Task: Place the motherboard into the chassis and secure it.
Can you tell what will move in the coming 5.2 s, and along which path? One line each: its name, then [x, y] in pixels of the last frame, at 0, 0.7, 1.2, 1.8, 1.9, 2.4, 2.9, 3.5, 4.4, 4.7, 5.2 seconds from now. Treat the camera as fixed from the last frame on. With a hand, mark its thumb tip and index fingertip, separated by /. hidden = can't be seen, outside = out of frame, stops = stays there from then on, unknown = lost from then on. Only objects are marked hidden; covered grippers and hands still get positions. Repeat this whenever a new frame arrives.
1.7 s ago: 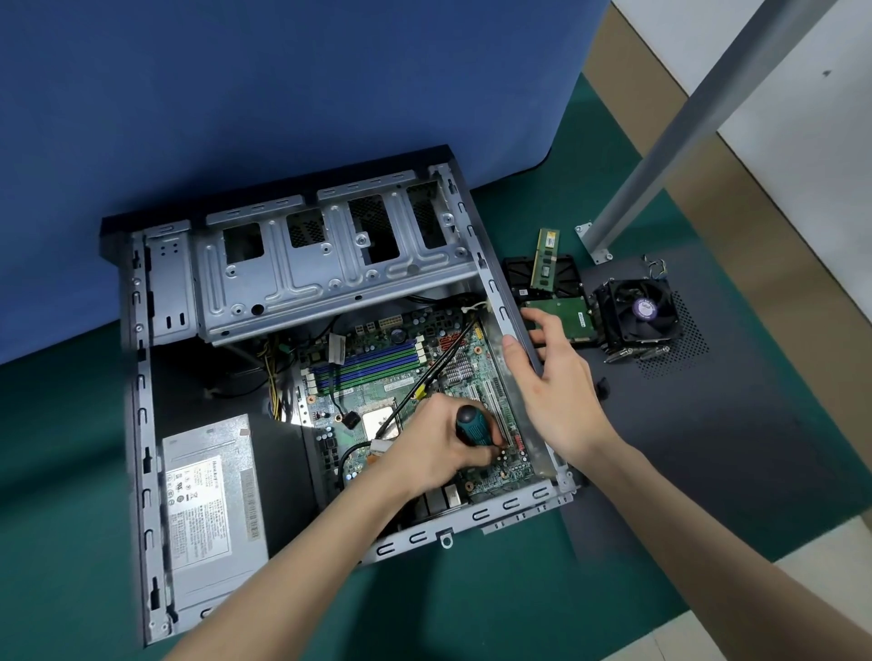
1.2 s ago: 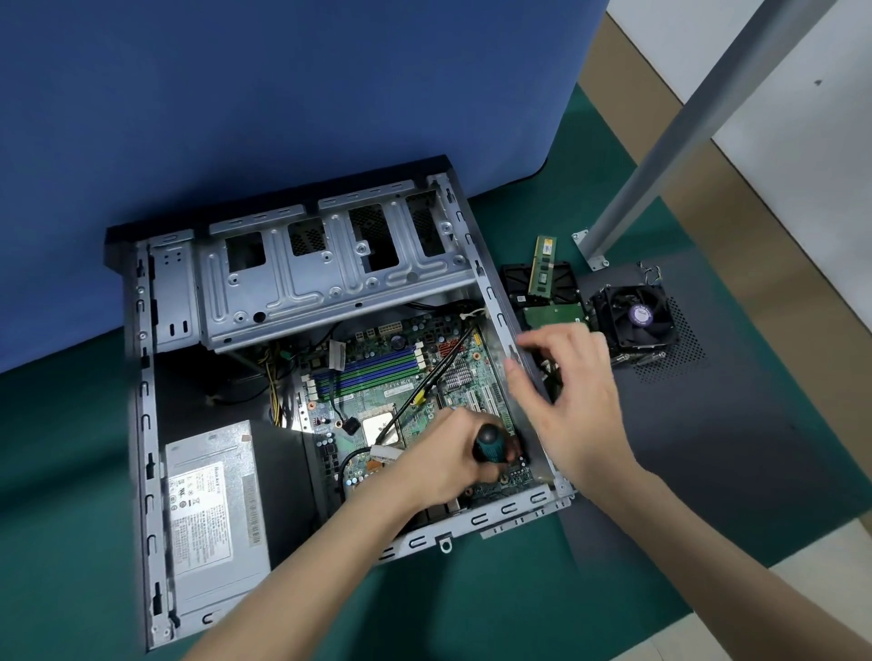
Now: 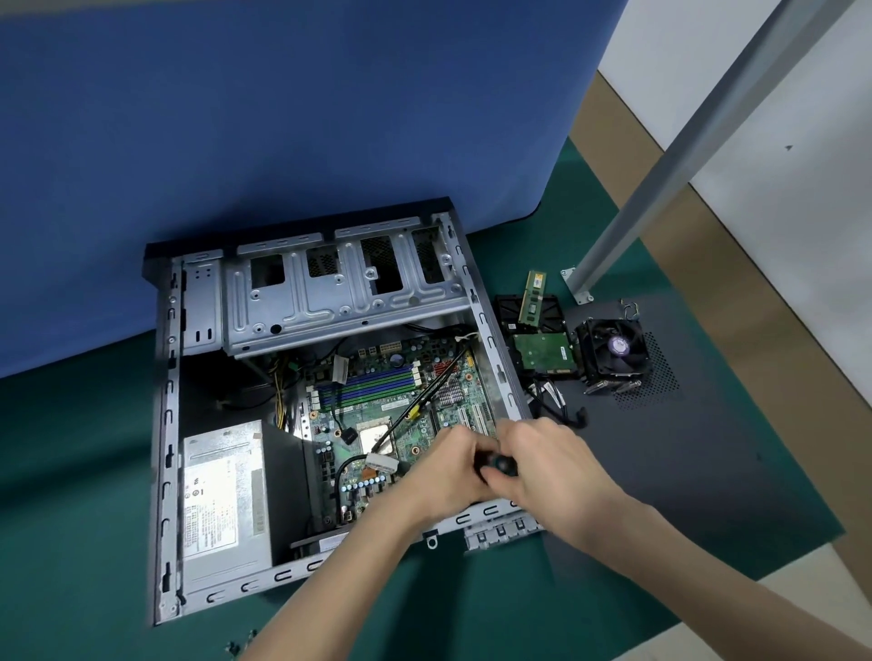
teal-handled screwdriver: [500, 465] [501, 460] [502, 458] [497, 456] [497, 453] [497, 453] [657, 364] [564, 461] [529, 410] [521, 414] [534, 372]
small silver screw: hidden hidden hidden hidden hidden hidden hidden hidden [481, 367] [464, 388] hidden
left hand: [500, 487]/[504, 490] [509, 487]/[511, 472] [504, 488]/[506, 472] [510, 489]/[514, 471] [518, 485]/[513, 470] [483, 482]/[501, 465] [443, 464]/[455, 455] [443, 462]/[452, 457] [481, 377]/[483, 366] [463, 393]/[466, 387] [446, 485]/[443, 482]
right hand: [480, 458]/[500, 451] [477, 449]/[505, 444] [482, 453]/[502, 442] [481, 445]/[505, 445] [479, 439]/[512, 446] [477, 455]/[485, 442] [695, 330]/[663, 347] [571, 477]/[572, 473] [478, 369]/[489, 383] [467, 386]/[475, 398] [512, 353]/[526, 365]

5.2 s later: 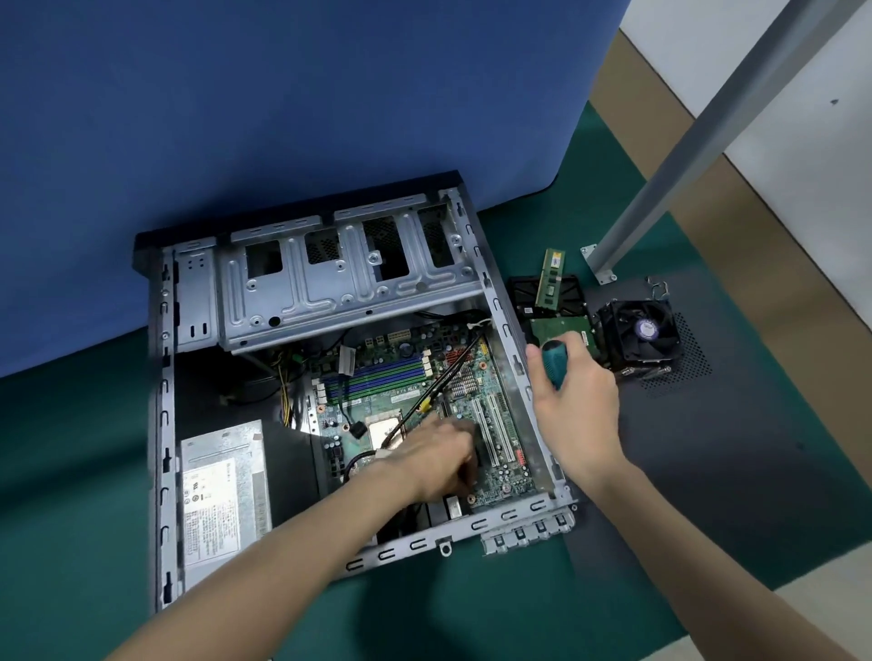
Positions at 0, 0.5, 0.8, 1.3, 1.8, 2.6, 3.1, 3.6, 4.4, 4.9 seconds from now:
teal-handled screwdriver: [555, 363] [553, 366] [553, 365] [554, 365] [575, 305] [432, 435] [430, 453] [433, 457] [464, 469] [481, 463]
left hand: [460, 481]/[457, 479] [477, 495]/[469, 486] [469, 489]/[466, 484] [464, 479]/[460, 476] [528, 391]/[513, 324] [469, 463]/[443, 450] [455, 481]/[431, 458] [457, 483]/[435, 458] [446, 476]/[459, 478] [479, 499]/[479, 492]
right hand: [529, 342]/[545, 355] [529, 346]/[540, 356] [530, 347]/[541, 356] [531, 347]/[543, 356] [587, 240]/[551, 280] [518, 362]/[528, 337] [516, 361]/[525, 336] [516, 362]/[527, 337] [448, 468]/[465, 456] [460, 456]/[487, 449]

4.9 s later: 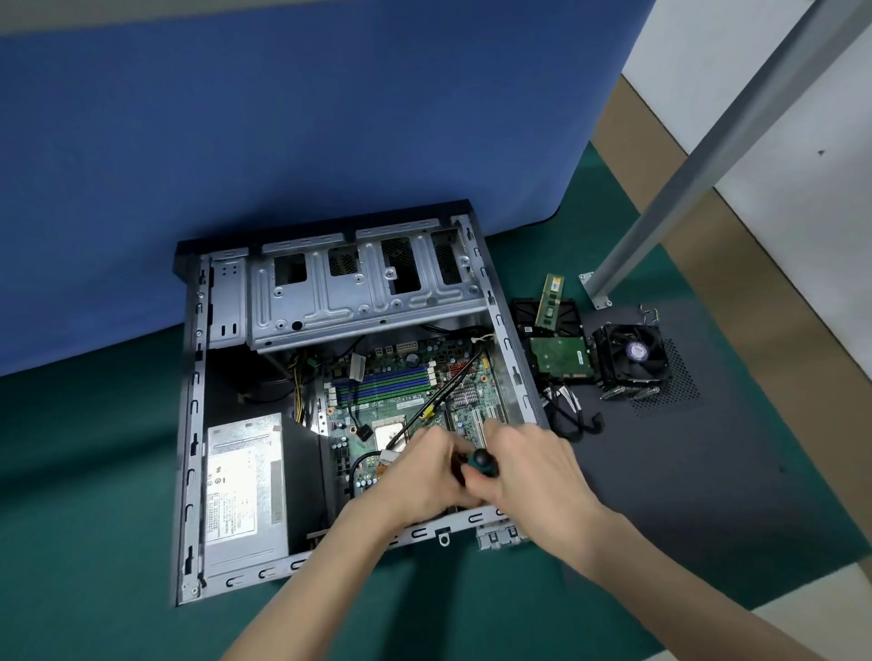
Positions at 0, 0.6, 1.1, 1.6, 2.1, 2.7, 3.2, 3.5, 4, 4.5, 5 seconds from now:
teal-handled screwdriver: [480, 462] [480, 465] [477, 458] [474, 457] [475, 461] [476, 456] [477, 459] [497, 440] [652, 391] [579, 472] [586, 470]
left hand: [477, 498]/[477, 489] [475, 497]/[486, 479] [488, 492]/[477, 482] [494, 496]/[475, 483] [477, 498]/[481, 474] [496, 496]/[481, 476] [456, 485]/[482, 470] [411, 471]/[458, 443] [438, 460]/[456, 450] stops
right hand: [462, 454]/[486, 448] [458, 456]/[486, 454] [452, 451]/[490, 450] [449, 444]/[489, 449] [453, 460]/[493, 459] [452, 445]/[495, 449] [449, 454]/[491, 456] [482, 422]/[509, 436] [668, 343]/[656, 362] [579, 490]/[577, 474] [573, 490]/[582, 476]

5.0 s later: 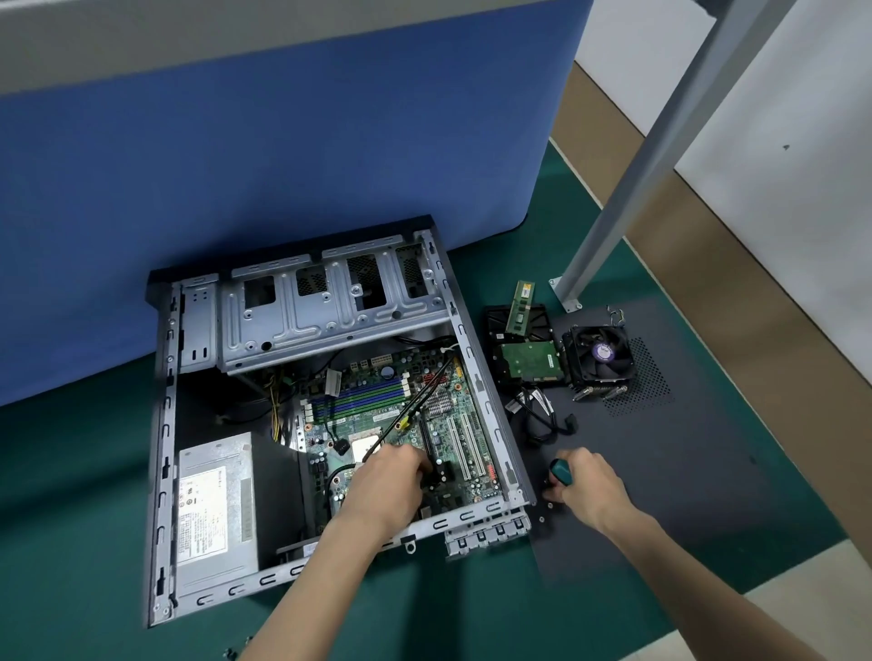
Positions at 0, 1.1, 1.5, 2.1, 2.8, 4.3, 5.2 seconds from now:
teal-handled screwdriver: [560, 472] [532, 386] [474, 393] [454, 398] [440, 434] [507, 366] [507, 365]
small silver screw: hidden [479, 397] [424, 398] [407, 398] [398, 394] hidden hidden
left hand: [408, 467]/[430, 460] [456, 398]/[460, 375] [420, 399]/[425, 385] [403, 398]/[407, 392] [395, 392]/[395, 392] [440, 388]/[456, 379] [449, 381]/[452, 380]
right hand: [548, 491]/[556, 477] [482, 398]/[482, 388] [423, 389]/[440, 371] [410, 392]/[412, 391] [391, 407]/[389, 407] [484, 340]/[491, 372] [484, 340]/[491, 372]

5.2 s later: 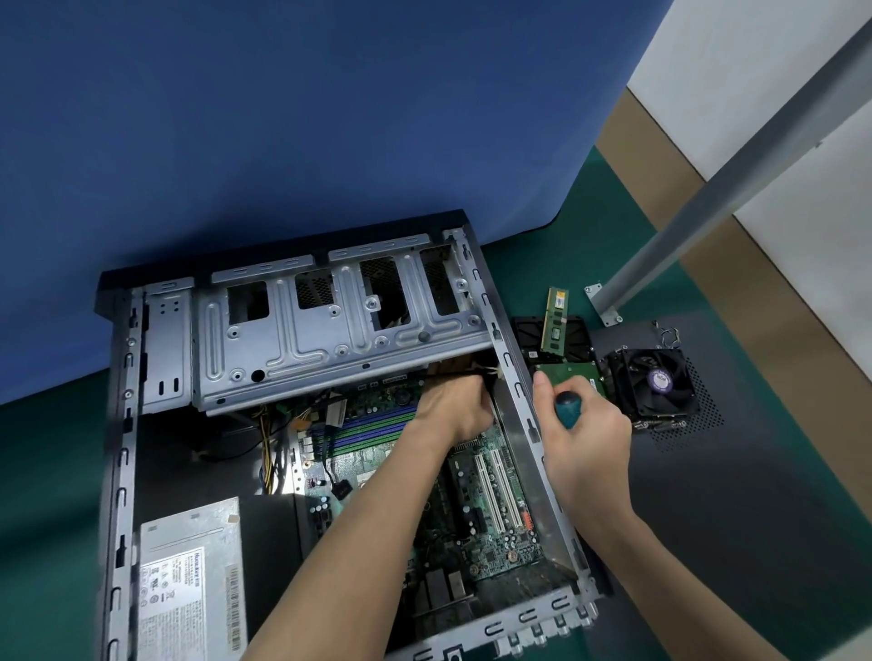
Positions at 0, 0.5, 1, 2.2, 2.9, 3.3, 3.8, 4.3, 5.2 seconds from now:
teal-handled screwdriver: [568, 409] [574, 409] [589, 448] [483, 451] [486, 418] [491, 393] [496, 399] [487, 398] [486, 397]
left hand: [476, 409]/[479, 408] [473, 413]/[484, 406] [466, 427]/[483, 406] [465, 429]/[486, 403] [480, 428]/[488, 440] [486, 417]/[499, 422] [465, 429]/[500, 422] [480, 411]/[497, 408] [467, 425]/[495, 432]
right hand: [539, 375]/[544, 414] [542, 375]/[548, 410] [529, 408]/[536, 431] [474, 441]/[481, 433] [453, 402]/[487, 416] [495, 378]/[503, 379] [476, 382]/[504, 375] [474, 392]/[485, 387] [470, 387]/[490, 376]

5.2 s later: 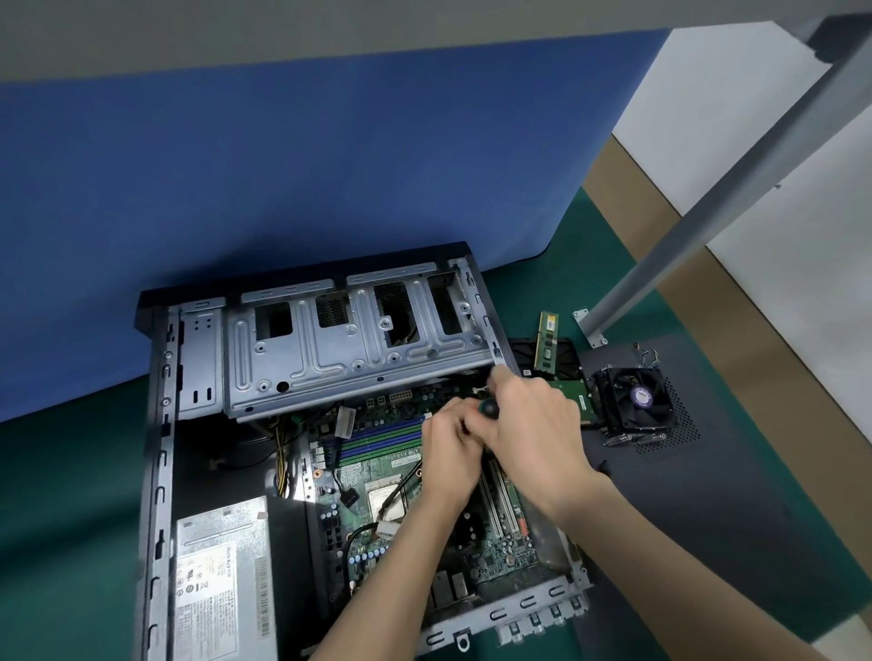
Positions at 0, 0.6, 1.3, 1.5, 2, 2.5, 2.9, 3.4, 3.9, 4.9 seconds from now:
teal-handled screwdriver: [488, 408] [495, 411] [490, 422] [519, 429] [669, 415] [610, 538] [614, 526] [582, 477] [489, 481] [470, 437]
black cable bundle with yellow connector: [410, 474] [410, 474] [410, 474] [410, 474] [410, 474] [410, 474] [410, 474] [422, 462] [433, 450] [449, 438]
left hand: [469, 435]/[496, 439] [476, 432]/[493, 421] [466, 444]/[491, 422] [441, 462]/[467, 432] [447, 497]/[450, 488] [455, 516]/[450, 522] [457, 509]/[456, 510] [539, 466]/[541, 451] [394, 451]/[396, 455] [381, 443]/[378, 450]
right hand: [474, 398]/[492, 388] [474, 398]/[502, 389] [471, 410]/[494, 399] [495, 417]/[519, 422] [704, 393]/[692, 403] [596, 569]/[601, 561] [599, 536]/[604, 537] [522, 462]/[530, 469] [453, 475]/[439, 424] [460, 440]/[450, 423]

